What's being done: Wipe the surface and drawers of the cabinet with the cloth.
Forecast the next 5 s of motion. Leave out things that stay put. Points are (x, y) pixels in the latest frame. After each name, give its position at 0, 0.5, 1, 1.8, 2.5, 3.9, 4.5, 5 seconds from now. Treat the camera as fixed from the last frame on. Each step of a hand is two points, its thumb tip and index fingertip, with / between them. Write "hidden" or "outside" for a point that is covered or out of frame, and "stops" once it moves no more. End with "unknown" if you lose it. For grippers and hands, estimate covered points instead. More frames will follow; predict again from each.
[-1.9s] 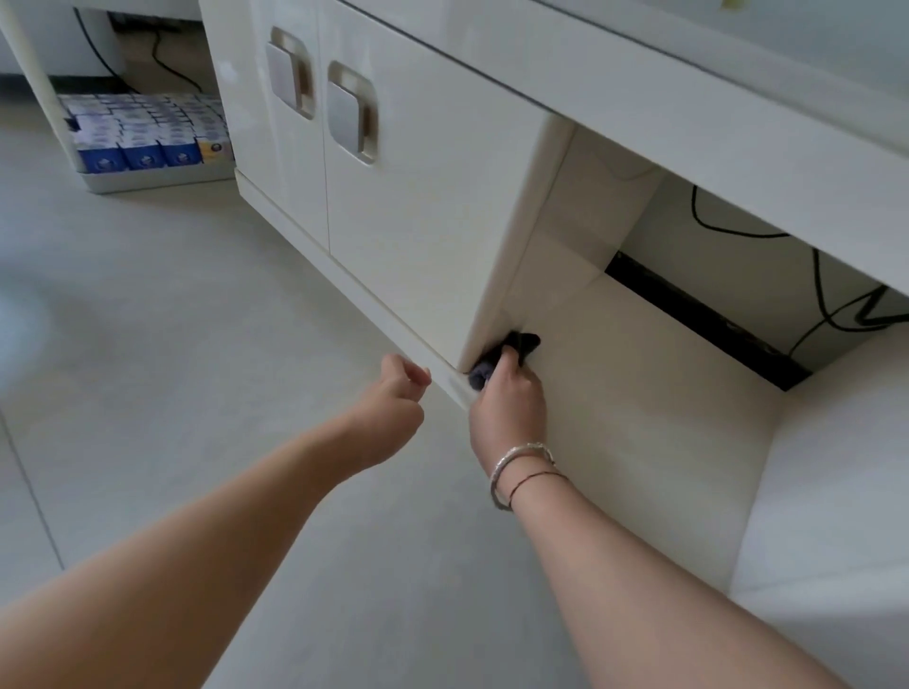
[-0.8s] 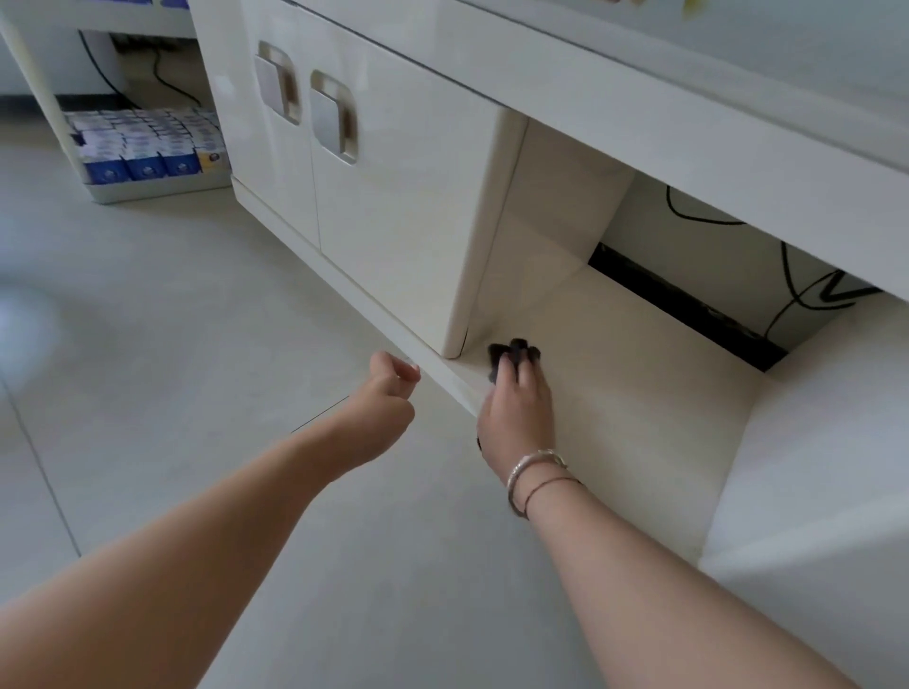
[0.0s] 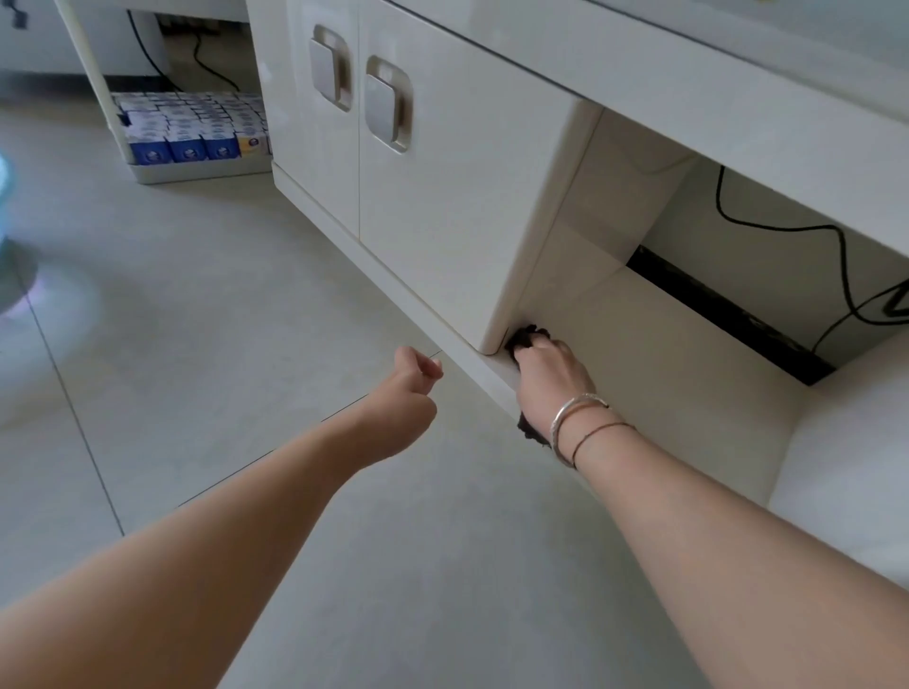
dark gray cloth: (525, 345) (520, 361) (520, 365) (497, 379) (610, 394) (735, 460) (711, 373) (546, 401)
left hand: (409, 409)/(432, 378) (460, 396)/(471, 366) (461, 398)/(474, 369) (456, 384)/(454, 367) (476, 399)/(476, 375) (550, 400)/(559, 379) (526, 380)/(550, 369) (453, 364)/(466, 346)
right hand: (536, 370)/(519, 348) (543, 394)/(508, 353) (546, 384)/(517, 368) (521, 399)/(484, 357) (589, 433)/(615, 397) (705, 487)/(749, 439) (699, 391)/(698, 361) (574, 397)/(536, 365)

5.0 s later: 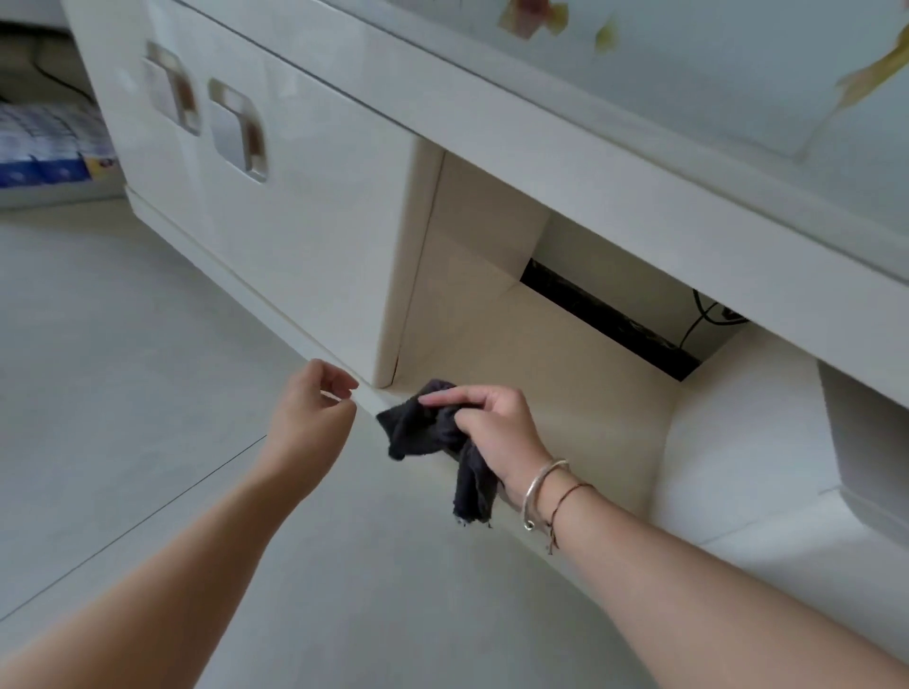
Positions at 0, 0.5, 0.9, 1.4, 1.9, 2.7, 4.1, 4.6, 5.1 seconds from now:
dark gray cloth: (438, 432) (446, 246) (435, 269) (390, 322) (283, 140) (310, 333) (325, 361) (298, 346) (198, 260)
left hand: (338, 404)/(352, 383) (350, 306)/(355, 162) (322, 311)/(356, 159) (266, 350)/(292, 214) (166, 347)/(178, 188) (151, 354)/(159, 270) (141, 378)/(165, 306) (80, 341)/(124, 274) (76, 231)/(119, 184)
right hand: (465, 424)/(424, 397) (455, 236)/(491, 206) (444, 262)/(481, 228) (388, 320)/(426, 274) (313, 231)/(285, 155) (337, 349)/(341, 347) (369, 389)/(375, 371) (320, 365)/(303, 343) (205, 284)/(206, 265)

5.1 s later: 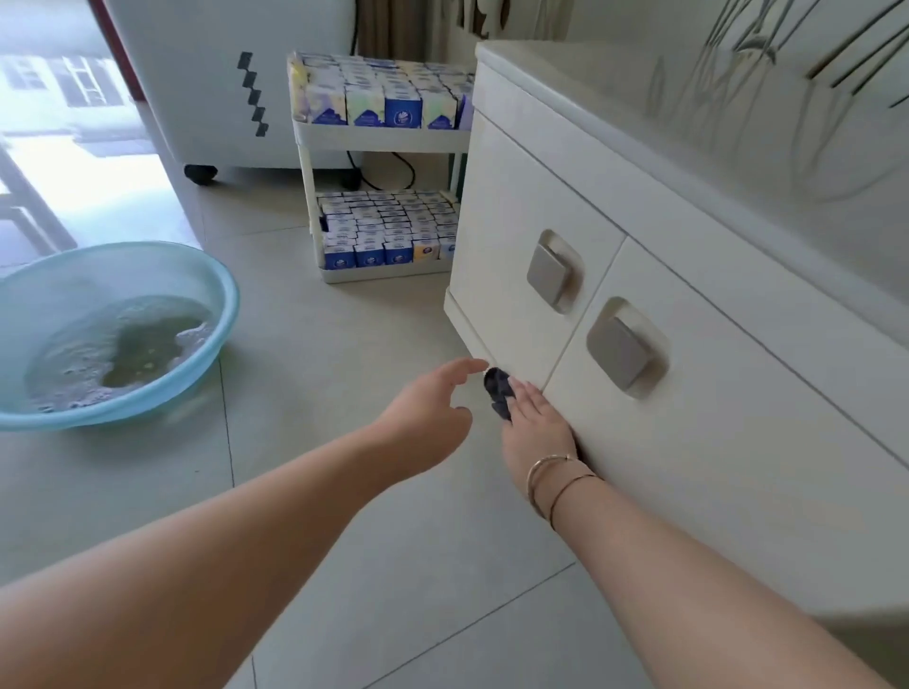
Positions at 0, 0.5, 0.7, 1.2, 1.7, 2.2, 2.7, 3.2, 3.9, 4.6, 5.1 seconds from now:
dark gray cloth: (500, 392) (463, 311) (451, 248) (462, 154) (443, 107) (456, 132) (565, 228) (455, 96) (572, 184) (638, 273) (625, 408)
left hand: (449, 407)/(483, 355) (344, 345)/(370, 302) (374, 315)/(392, 279) (398, 309)/(414, 275) (402, 291)/(417, 249) (440, 285)/(454, 228) (442, 277)/(460, 206) (444, 289)/(464, 218) (482, 288)/(498, 200) (542, 280)/(539, 241) (504, 292)/(540, 247)
right hand: (503, 422)/(503, 393) (467, 337)/(463, 302) (453, 286)/(444, 249) (451, 203)/(451, 173) (445, 147)/(433, 105) (465, 165)/(462, 123) (589, 297)/(596, 250) (461, 135)/(451, 76) (586, 235)/(588, 188) (676, 330)/(668, 266) (669, 447)/(660, 391)

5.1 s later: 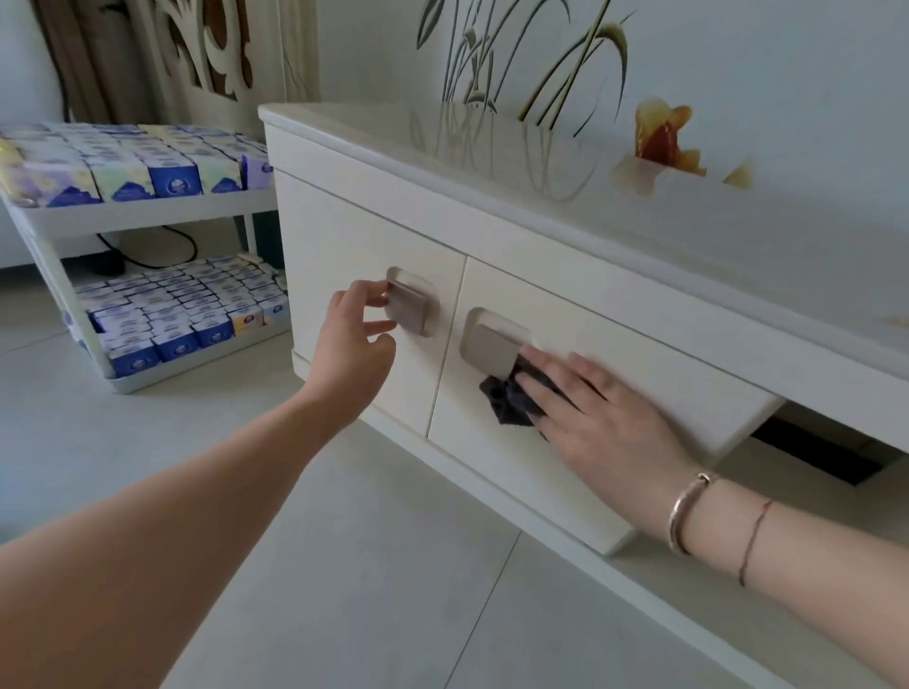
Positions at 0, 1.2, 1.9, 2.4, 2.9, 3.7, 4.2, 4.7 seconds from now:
dark gray cloth: (514, 396) (379, 339) (395, 306) (429, 352) (305, 258) (380, 318) (473, 328) (579, 485)
left hand: (374, 335)/(392, 285) (289, 327)/(332, 275) (307, 343)/(352, 298) (262, 354)/(300, 315) (242, 369)/(282, 330) (295, 365)/(336, 335) (361, 375)/(397, 361) (371, 400)/(412, 397)
right hand: (558, 412)/(531, 372) (417, 352)/(405, 313) (436, 314)/(417, 280) (385, 385)/(377, 362) (330, 272)/(319, 246) (398, 316)/(412, 336) (474, 366)/(479, 366) (560, 518)/(523, 495)

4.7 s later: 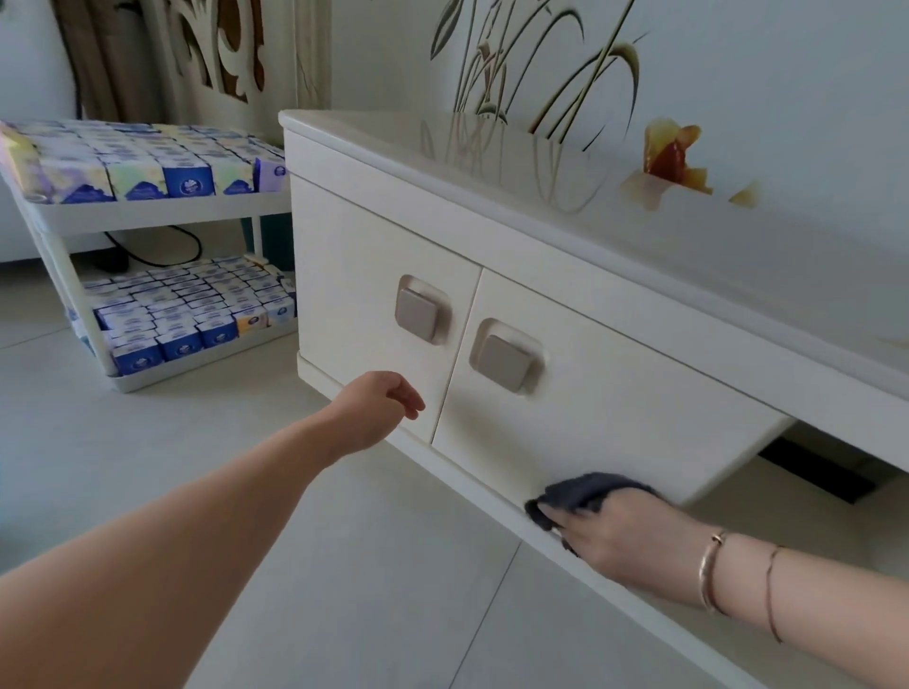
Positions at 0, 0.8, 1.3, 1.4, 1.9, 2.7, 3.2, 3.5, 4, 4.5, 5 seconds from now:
dark gray cloth: (585, 497) (471, 355) (454, 370) (446, 372) (436, 404) (435, 457) (323, 470) (222, 441) (334, 441) (443, 423) (446, 377)
left hand: (380, 406)/(420, 404) (348, 404)/(383, 399) (329, 407)/(366, 401) (332, 410)/(368, 405) (333, 431)/(371, 425) (319, 433)/(353, 427) (346, 423)/(347, 433) (262, 373)/(273, 392) (289, 394)/(286, 344) (424, 404)/(384, 409) (472, 380)/(467, 349)
right hand: (565, 529)/(529, 505) (473, 376)/(442, 334) (460, 392)/(445, 339) (460, 396)/(447, 329) (448, 430)/(443, 362) (451, 482)/(448, 408) (340, 402)/(327, 412) (298, 363)/(265, 426) (384, 408)/(363, 397) (458, 411)/(447, 422) (483, 420)/(465, 352)

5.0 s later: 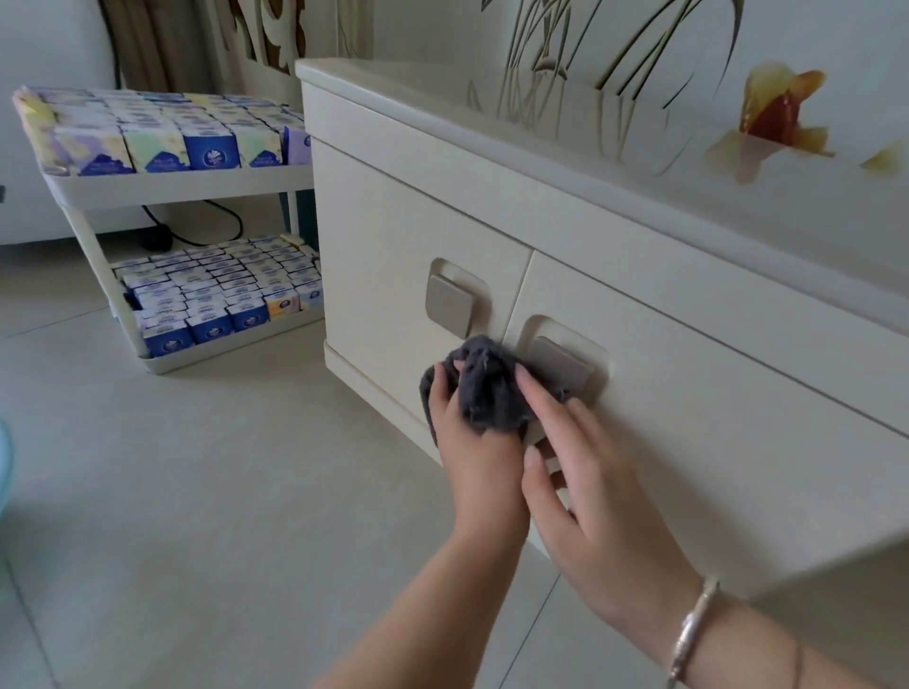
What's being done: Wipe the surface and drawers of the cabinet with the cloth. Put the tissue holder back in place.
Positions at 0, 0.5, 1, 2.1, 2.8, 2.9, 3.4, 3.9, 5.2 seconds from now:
dark gray cloth: (480, 386) (492, 363) (492, 360) (206, 491) (9, 503) (38, 523) (31, 552) outside outside
white two-tier rack of tissue packs: (187, 217) (187, 217) (187, 217) (187, 217) (187, 217) (187, 217) (187, 217) (187, 217) (210, 184)
left hand: (513, 388)/(508, 352) (484, 382)/(492, 388) (495, 376)/(509, 368) (151, 480)/(150, 414) outside outside outside outside (101, 55)/(21, 79)
right hand: (525, 447)/(505, 358) (540, 409)/(504, 323) (536, 385)/(523, 362) (166, 474)/(182, 466) outside outside (23, 449)/(23, 438) outside (306, 101)/(302, 137)

